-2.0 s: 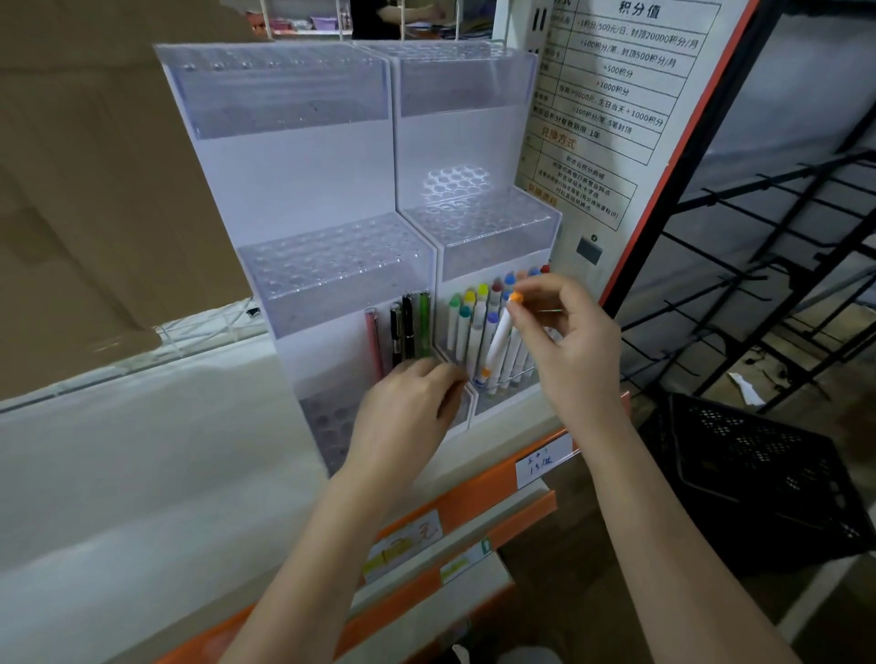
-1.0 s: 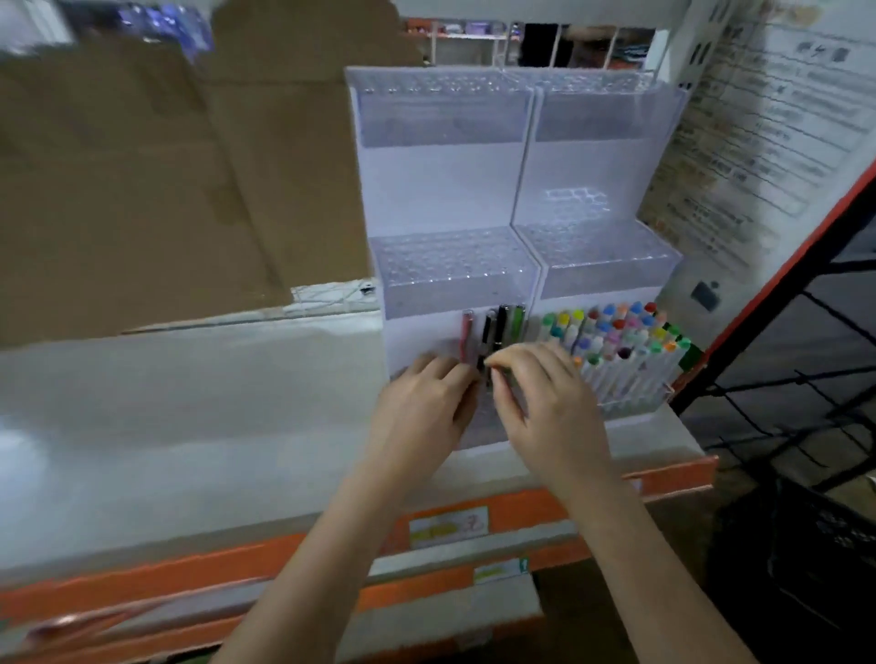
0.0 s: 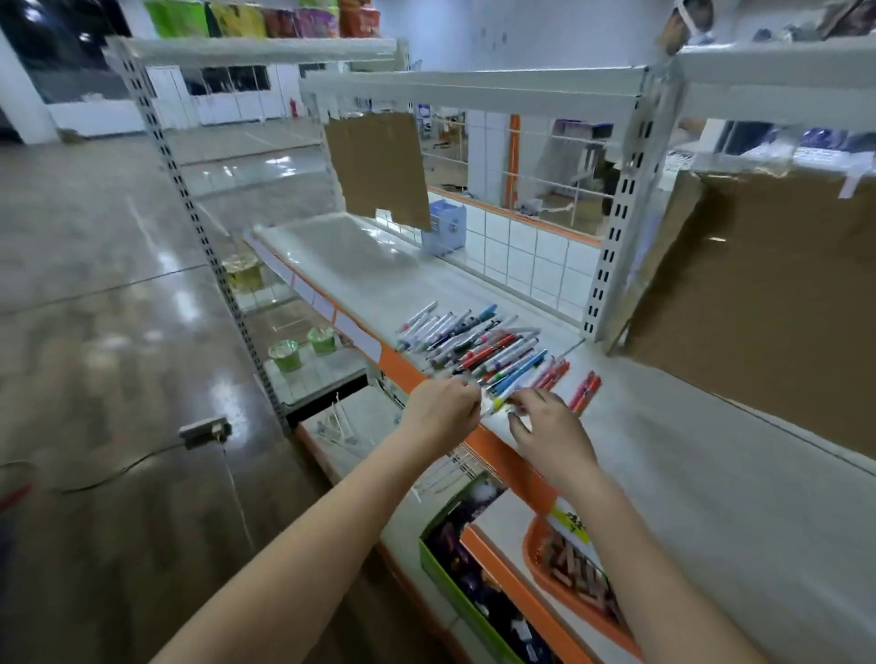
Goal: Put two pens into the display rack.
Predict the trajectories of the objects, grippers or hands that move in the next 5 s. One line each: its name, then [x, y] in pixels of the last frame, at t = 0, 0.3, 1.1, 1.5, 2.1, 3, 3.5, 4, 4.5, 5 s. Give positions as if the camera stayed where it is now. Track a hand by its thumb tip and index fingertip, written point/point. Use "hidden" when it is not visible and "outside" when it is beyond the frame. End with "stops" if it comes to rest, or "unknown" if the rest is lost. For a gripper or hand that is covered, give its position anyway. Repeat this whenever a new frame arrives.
white marker with pink ends: hidden hidden [422, 303] [453, 264] [667, 408] hidden hidden hidden hidden hidden
white marker with maroon ends: hidden hidden [460, 331] [488, 287] [721, 488] hidden hidden hidden hidden hidden
left hand: [473, 392]/[471, 399] [426, 330]/[423, 333] [436, 292]/[421, 292] [477, 253]/[479, 250] [710, 407]/[726, 393] unknown
right hand: [511, 408]/[505, 392] [464, 330]/[463, 327] [456, 305]/[468, 305] [495, 254]/[493, 251] [749, 432]/[772, 425] unknown

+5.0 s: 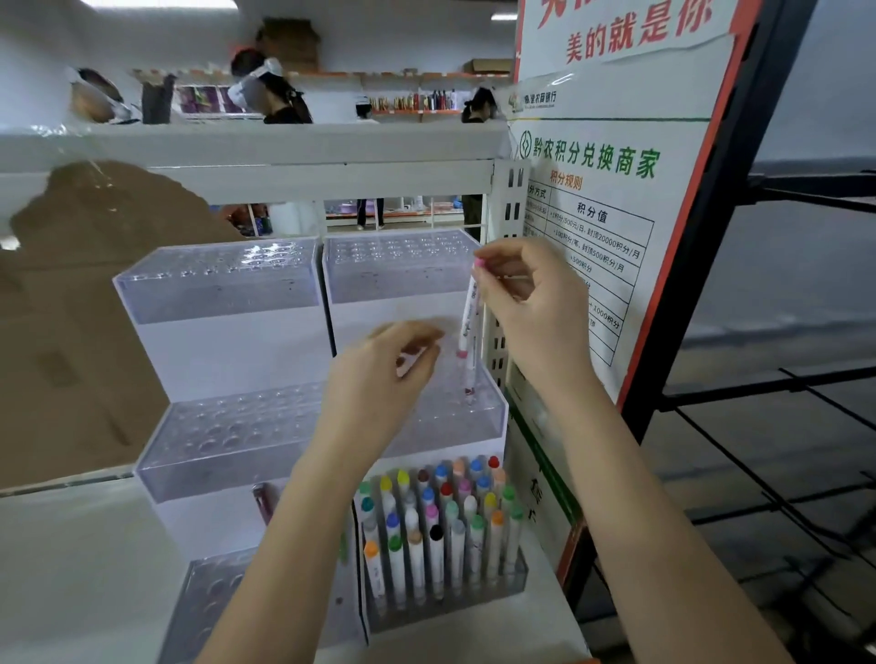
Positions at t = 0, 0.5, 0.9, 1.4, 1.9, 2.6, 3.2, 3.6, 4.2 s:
white marker with pink ends: [469, 309] [456, 358] [449, 359] stops
left hand: [431, 343]/[441, 328] [405, 369]/[407, 362] [397, 358]/[401, 352] outside outside outside outside outside outside
right hand: [479, 269]/[477, 252] [452, 315]/[458, 313] [448, 308]/[458, 310] [85, 459]/[82, 443] outside outside outside outside outside

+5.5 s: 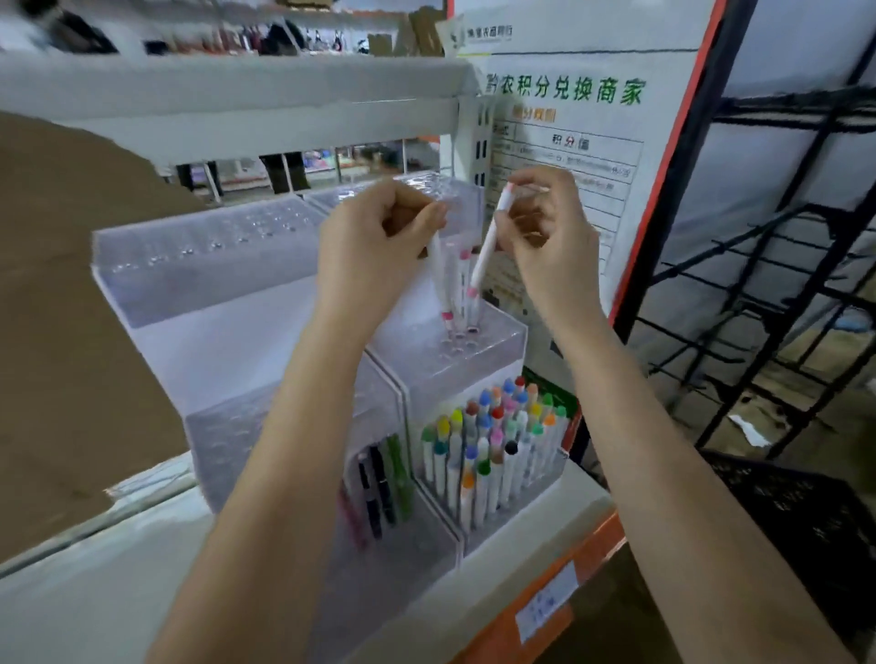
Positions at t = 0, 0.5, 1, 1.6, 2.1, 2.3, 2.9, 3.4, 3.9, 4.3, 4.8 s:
white marker with deep pink ends: [441, 281] [440, 274] [461, 285] [462, 252] [441, 257] [443, 257] [437, 275] [439, 297] [440, 302] [440, 285] [440, 285]
white marker with light pink ends: [490, 244] [456, 283] [460, 304] stops
left hand: [441, 200]/[441, 212] [433, 208]/[439, 210] [459, 217]/[470, 221] [394, 302]/[392, 306] [393, 320]/[389, 326] [393, 320]/[387, 325] [385, 320]/[380, 326] [387, 319]/[381, 323] [388, 319]/[382, 325] [348, 352]/[331, 378] outside
right hand: [496, 215]/[510, 183] [446, 252]/[451, 241] [451, 267]/[453, 244] [460, 239]/[464, 179] [437, 244]/[436, 201] [438, 242]/[440, 201] [428, 256]/[430, 230] [421, 253]/[437, 256] [441, 253]/[446, 255] [392, 331]/[390, 327] outside

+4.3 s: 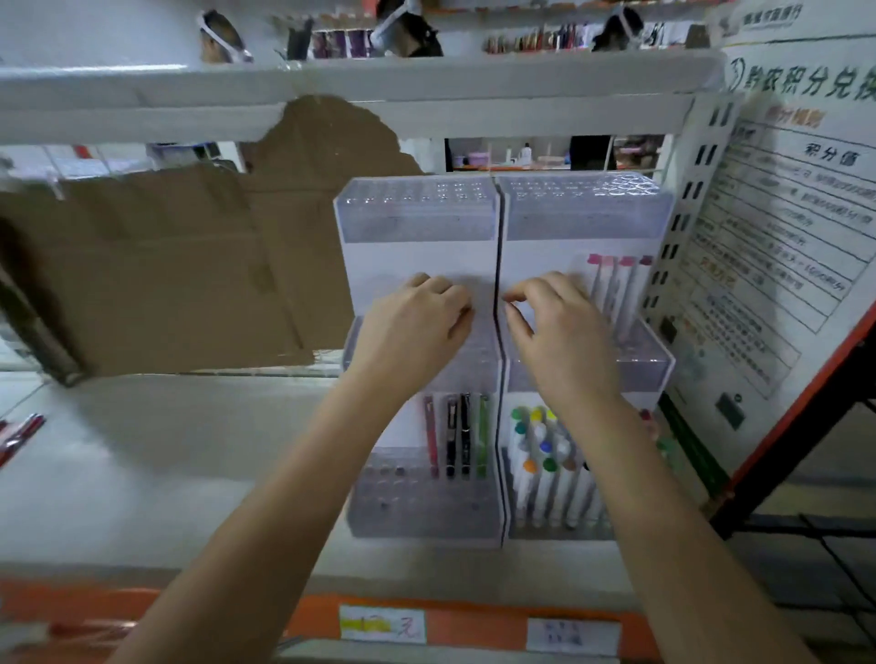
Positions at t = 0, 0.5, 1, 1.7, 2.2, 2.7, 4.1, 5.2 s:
white marker with gray ends: hidden hidden hidden hidden outside outside [311, 369] [527, 235]
white marker with peach ends: hidden hidden hidden outside outside outside [452, 466] [575, 272]
left hand: [466, 307]/[451, 326] [27, 410]/[31, 410] outside outside outside outside [417, 350]/[404, 340] [530, 236]/[530, 223]
right hand: [514, 306]/[515, 303] [81, 403]/[95, 402] outside outside outside outside [482, 405]/[493, 378] [577, 242]/[587, 228]

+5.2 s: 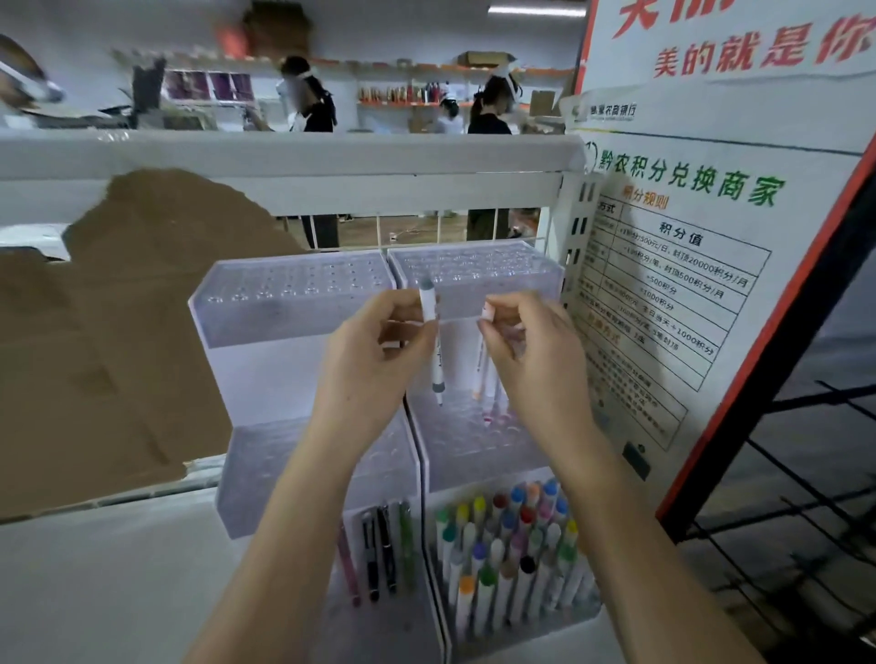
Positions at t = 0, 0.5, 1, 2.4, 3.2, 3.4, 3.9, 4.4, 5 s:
white marker with gray ends: [433, 340] [429, 344] [406, 356] [459, 366] stops
white marker with peach ends: [483, 353] [477, 356] [477, 368] stops
left hand: [432, 322]/[432, 313] [428, 326]/[431, 310] [405, 338]/[407, 325] [422, 399]/[425, 392] [403, 395]/[403, 392] [310, 422]/[307, 422] outside outside outside
right hand: [481, 321]/[487, 306] [473, 308]/[486, 309] [478, 323]/[493, 333] [463, 328]/[465, 319] [462, 356]/[464, 349] [374, 432]/[377, 419] outside outside outside

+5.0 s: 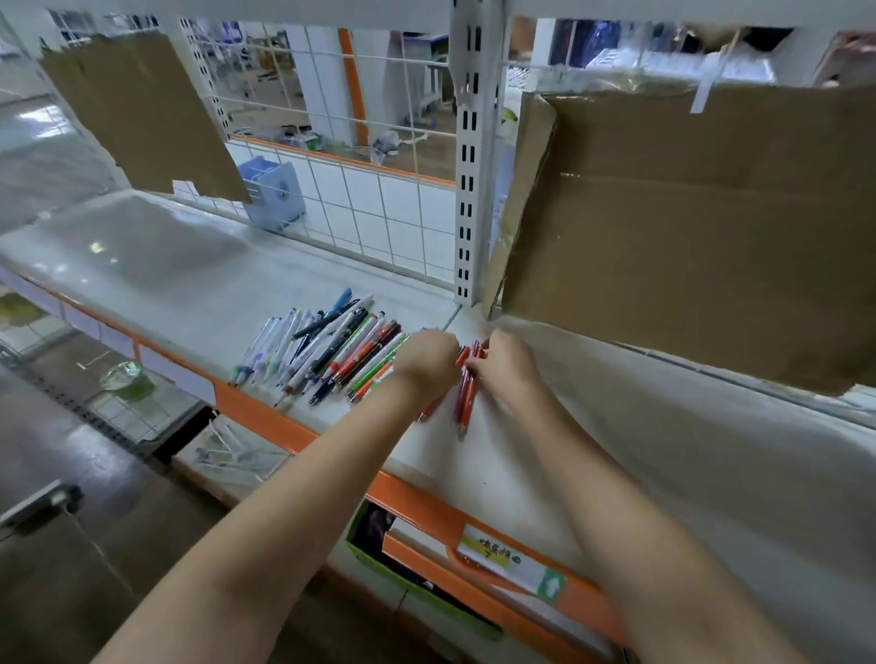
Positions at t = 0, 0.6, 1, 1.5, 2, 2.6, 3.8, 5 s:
red pen: [469, 394] [492, 404] [586, 410] outside outside outside outside outside
red pen: [458, 364] [456, 340] [548, 369] outside outside outside outside outside
left hand: [449, 361]/[442, 363] [450, 346]/[453, 347] [566, 357]/[577, 353] outside outside outside outside outside
right hand: [465, 359]/[486, 353] [482, 376]/[488, 383] [595, 384]/[607, 373] outside outside outside outside outside

